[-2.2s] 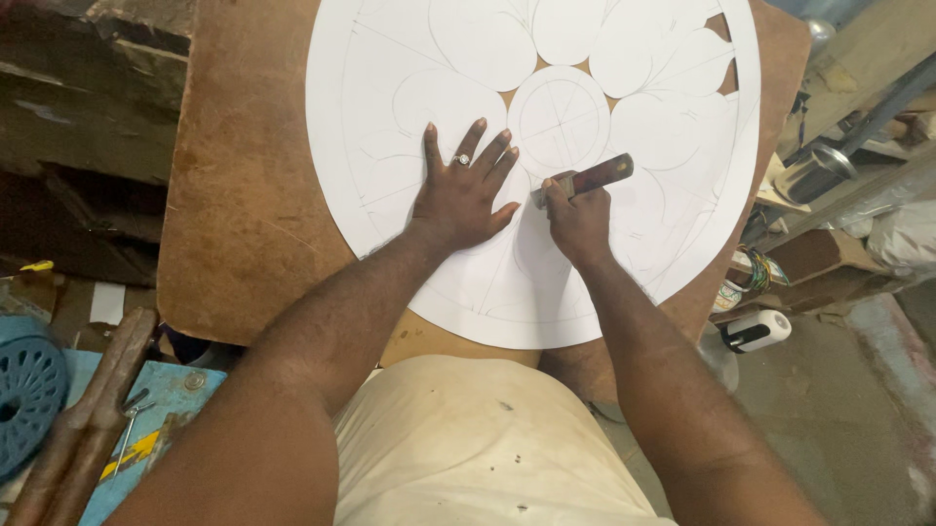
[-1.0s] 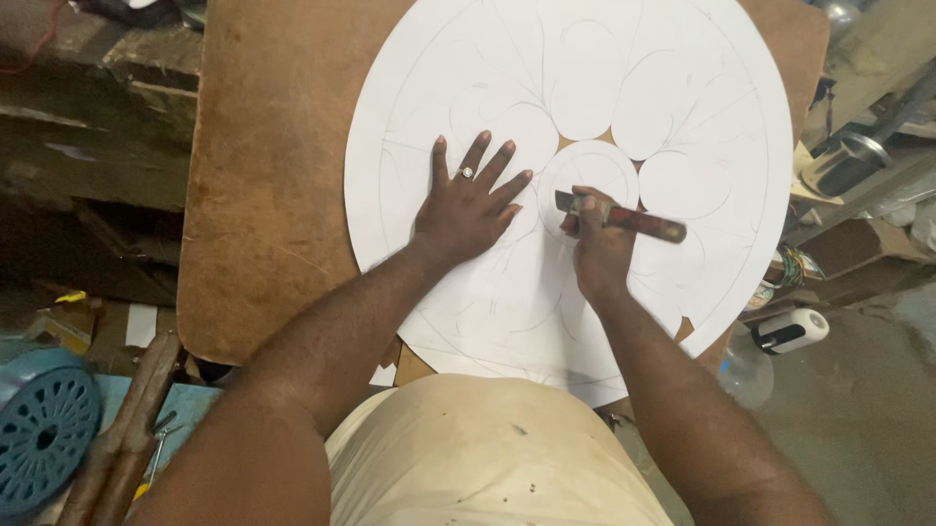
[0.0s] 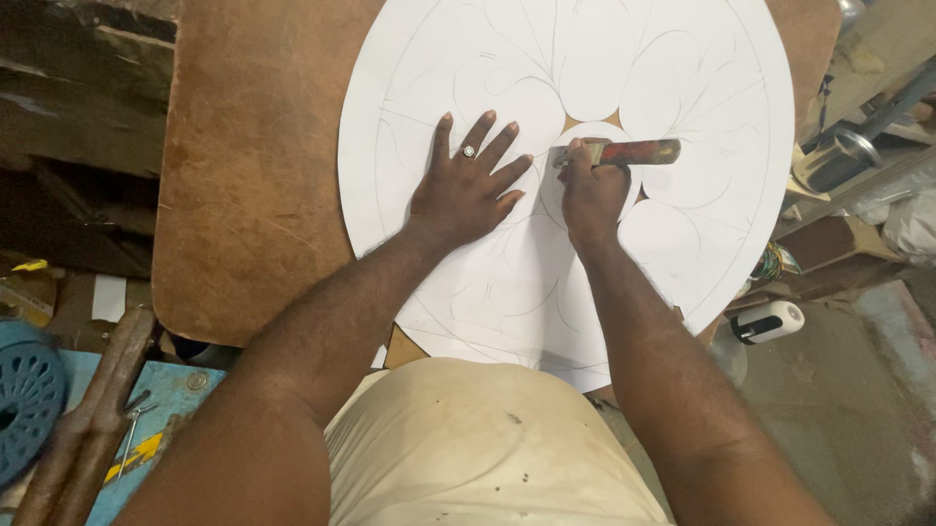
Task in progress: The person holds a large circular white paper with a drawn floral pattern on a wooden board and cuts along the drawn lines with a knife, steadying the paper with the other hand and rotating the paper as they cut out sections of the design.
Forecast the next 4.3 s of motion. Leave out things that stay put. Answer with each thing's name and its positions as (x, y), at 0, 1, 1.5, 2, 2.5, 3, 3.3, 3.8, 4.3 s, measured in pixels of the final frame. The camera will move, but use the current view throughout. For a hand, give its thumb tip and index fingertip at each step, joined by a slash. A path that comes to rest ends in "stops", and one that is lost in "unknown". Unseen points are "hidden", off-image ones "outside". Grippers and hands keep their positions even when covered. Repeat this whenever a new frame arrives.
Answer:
cutting knife with red handle: (617, 152) (613, 149) (608, 150) (604, 156) (601, 161) (597, 162) (598, 165) (599, 165) (608, 172)
left hand: (520, 197)/(526, 158) (520, 195)/(525, 158) (520, 194)/(525, 157) (521, 193)/(525, 156) (522, 193)/(525, 155) (521, 194)/(524, 157) (520, 195)/(524, 158) (518, 194)/(525, 152) (531, 166)/(534, 151)
right hand: (576, 142)/(560, 170) (569, 140)/(560, 154) (564, 145)/(556, 158) (562, 153)/(556, 162) (558, 160)/(554, 169) (554, 166)/(551, 174) (555, 168)/(551, 175) (556, 159)/(551, 166) (564, 156)/(555, 160)

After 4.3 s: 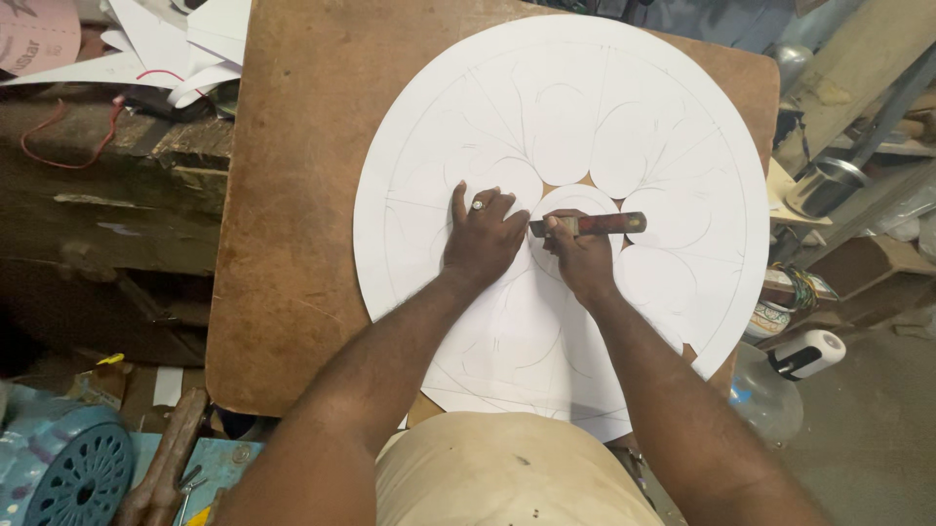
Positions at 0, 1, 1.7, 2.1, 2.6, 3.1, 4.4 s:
large circular white paper with floral pattern: (565, 222) (567, 222) (569, 231) (566, 223) (554, 192) (528, 188) (501, 200)
cutting knife with red handle: (591, 225) (626, 229) (745, 411) (756, 400) (700, 390) (557, 321) (596, 230)
left hand: (522, 228)/(523, 215) (520, 377)/(524, 342) (530, 317)/(523, 265) (529, 307)/(519, 255) (532, 278)/(512, 224) (537, 290)/(506, 239) (526, 283)/(513, 231)
right hand: (549, 216)/(543, 220) (597, 214)/(584, 215) (732, 388)/(708, 388) (725, 380)/(716, 379) (673, 367)/(654, 353) (563, 315)/(568, 269) (561, 225)/(560, 227)

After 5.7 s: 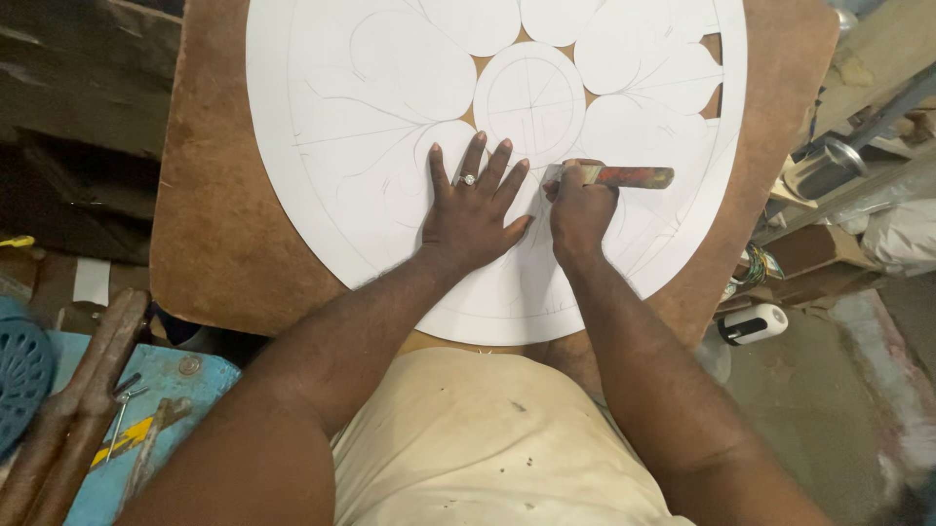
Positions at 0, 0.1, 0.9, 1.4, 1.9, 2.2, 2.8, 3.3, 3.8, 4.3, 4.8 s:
large circular white paper with floral pattern: (509, 126) (509, 128) (507, 130) (507, 129) (510, 127) (512, 117) (551, 111) (551, 119) stops
cutting knife with red handle: (610, 175) (610, 175) (606, 177) (601, 180) (596, 187) (596, 187) (603, 203) (601, 149) (595, 144) (586, 136) (593, 144)
left hand: (525, 224)/(520, 163) (525, 224)/(521, 162) (524, 222)/(519, 162) (524, 223)/(519, 162) (526, 223)/(520, 163) (526, 229)/(524, 165) (514, 220)/(534, 152) (520, 216)/(533, 135) stops
right hand: (572, 161)/(563, 164) (571, 161)/(564, 164) (564, 165)/(560, 165) (560, 169)/(553, 174) (557, 179)/(550, 184) (557, 186)/(552, 189) (558, 194)/(556, 194) (553, 151)/(554, 159) (546, 148)/(549, 156) (547, 147)/(549, 157) (553, 151)/(553, 160)

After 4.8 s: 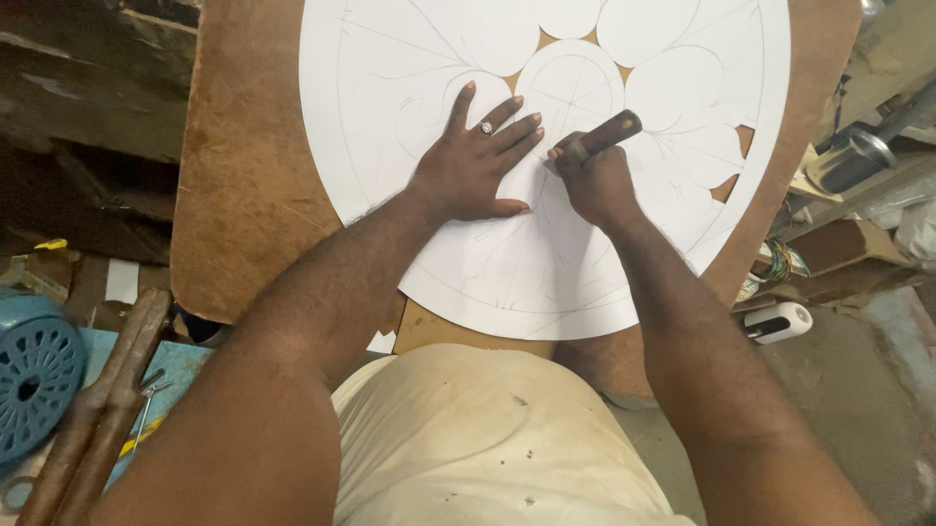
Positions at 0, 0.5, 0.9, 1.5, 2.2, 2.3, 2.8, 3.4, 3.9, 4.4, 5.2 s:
large circular white paper with floral pattern: (553, 123) (553, 126) (554, 125) (552, 123) (579, 116) (583, 133) (580, 157) (574, 160) stops
cutting knife with red handle: (595, 140) (601, 147) (602, 157) (601, 163) (569, 251) (551, 269) (629, 204) (619, 140) (617, 139) (614, 135) (607, 137)
left hand: (529, 214)/(539, 128) (527, 214)/(537, 129) (527, 215)/(537, 129) (527, 214)/(537, 130) (500, 194)/(542, 101) (490, 173)/(539, 95) (519, 187)/(532, 151) stops
right hand: (555, 149)/(555, 158) (557, 157)/(556, 164) (558, 162)/(558, 171) (558, 166)/(556, 177) (560, 220)/(561, 186) (542, 237)/(541, 202) (586, 189)/(576, 183) (575, 130)/(564, 150) (574, 129)/(562, 148) (569, 128)/(561, 141) (562, 136)/(555, 148)

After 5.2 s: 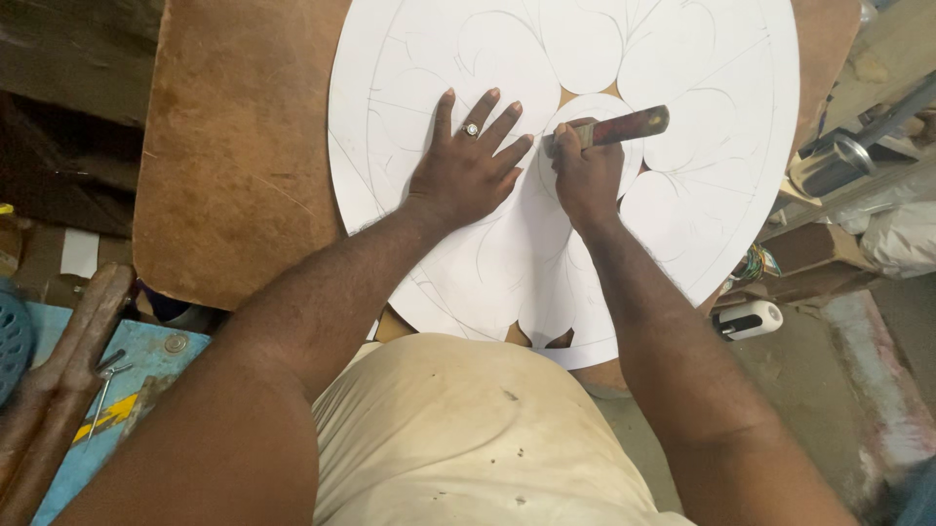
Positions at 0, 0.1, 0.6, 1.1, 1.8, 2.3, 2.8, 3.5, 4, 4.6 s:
large circular white paper with floral pattern: (567, 155) (568, 155) (569, 155) (570, 148) (576, 140) (578, 141) (583, 141) (578, 147) (573, 135) (515, 91)
cutting knife with red handle: (608, 130) (607, 132) (604, 137) (597, 143) (595, 155) (605, 163) (614, 168) (667, 315) (541, 299) (587, 188)
left hand: (517, 174)/(524, 138) (517, 173)/(524, 138) (518, 174)/(525, 138) (516, 176)/(524, 140) (521, 171)/(530, 130) (518, 147)/(525, 136) (519, 195)/(519, 182) (520, 195)/(519, 136) (514, 185)/(509, 122) (511, 213)/(486, 161)
right hand: (563, 126)/(555, 137) (562, 128)/(554, 139) (557, 138)/(552, 148) (553, 145)/(551, 154) (551, 148)/(544, 150) (562, 147)/(554, 148) (572, 148)/(561, 149) (637, 287)/(617, 293) (548, 286)/(559, 242) (588, 179)/(602, 131)

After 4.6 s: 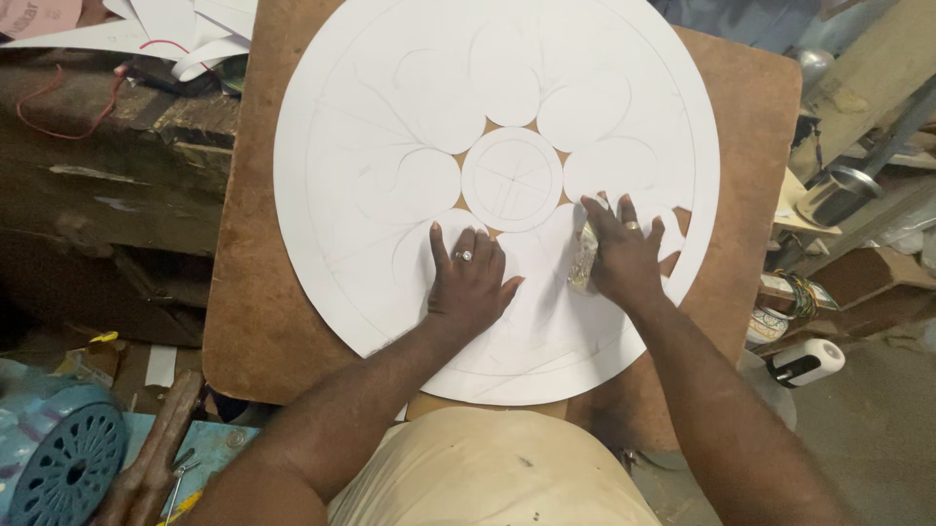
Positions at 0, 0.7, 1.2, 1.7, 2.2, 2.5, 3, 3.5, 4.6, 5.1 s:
large circular white paper with floral pattern: (503, 181) (499, 186) (496, 191) stops
cutting knife with red handle: (585, 251) (623, 231) (613, 218) (607, 215) (607, 215) (607, 211) (603, 209) (603, 211) (596, 218) (593, 225)
left hand: (517, 283)/(488, 242) (518, 280)/(491, 238) (519, 281)/(505, 236) stops
right hand: (585, 244)/(587, 201) (581, 225)/(571, 229) (565, 220)/(559, 225) (563, 215)/(554, 222) (563, 214)/(553, 229) (562, 212)/(553, 228) (559, 211)/(553, 220) (558, 214)/(551, 227) (554, 228)/(551, 231) (552, 233)/(550, 236)

